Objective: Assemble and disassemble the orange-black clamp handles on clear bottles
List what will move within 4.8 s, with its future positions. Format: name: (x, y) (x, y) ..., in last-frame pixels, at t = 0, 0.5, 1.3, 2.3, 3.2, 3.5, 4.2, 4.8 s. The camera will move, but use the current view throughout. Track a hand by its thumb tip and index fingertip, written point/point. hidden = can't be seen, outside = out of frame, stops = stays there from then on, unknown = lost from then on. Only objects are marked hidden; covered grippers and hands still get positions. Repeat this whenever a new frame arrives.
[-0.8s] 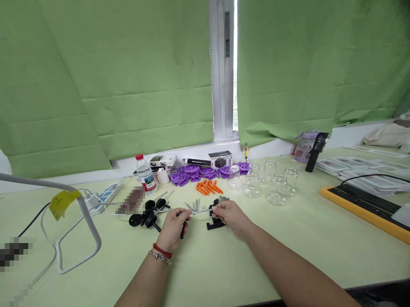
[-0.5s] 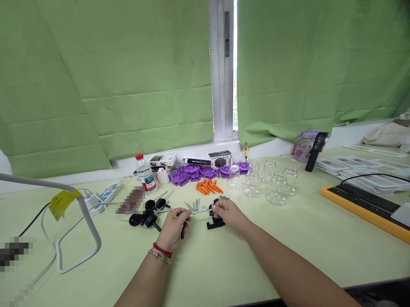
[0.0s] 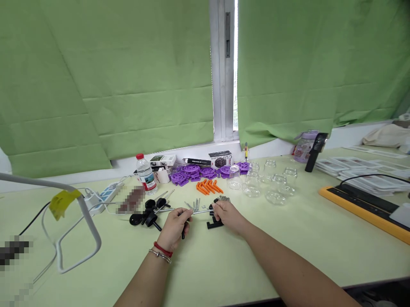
right hand: (213, 204)/(217, 216) (212, 207)/(212, 206) (214, 208)/(213, 211) (213, 204)/(216, 215) (213, 205)/(217, 213) (214, 206)/(213, 207) (213, 206)/(216, 212) (214, 209)/(212, 209)

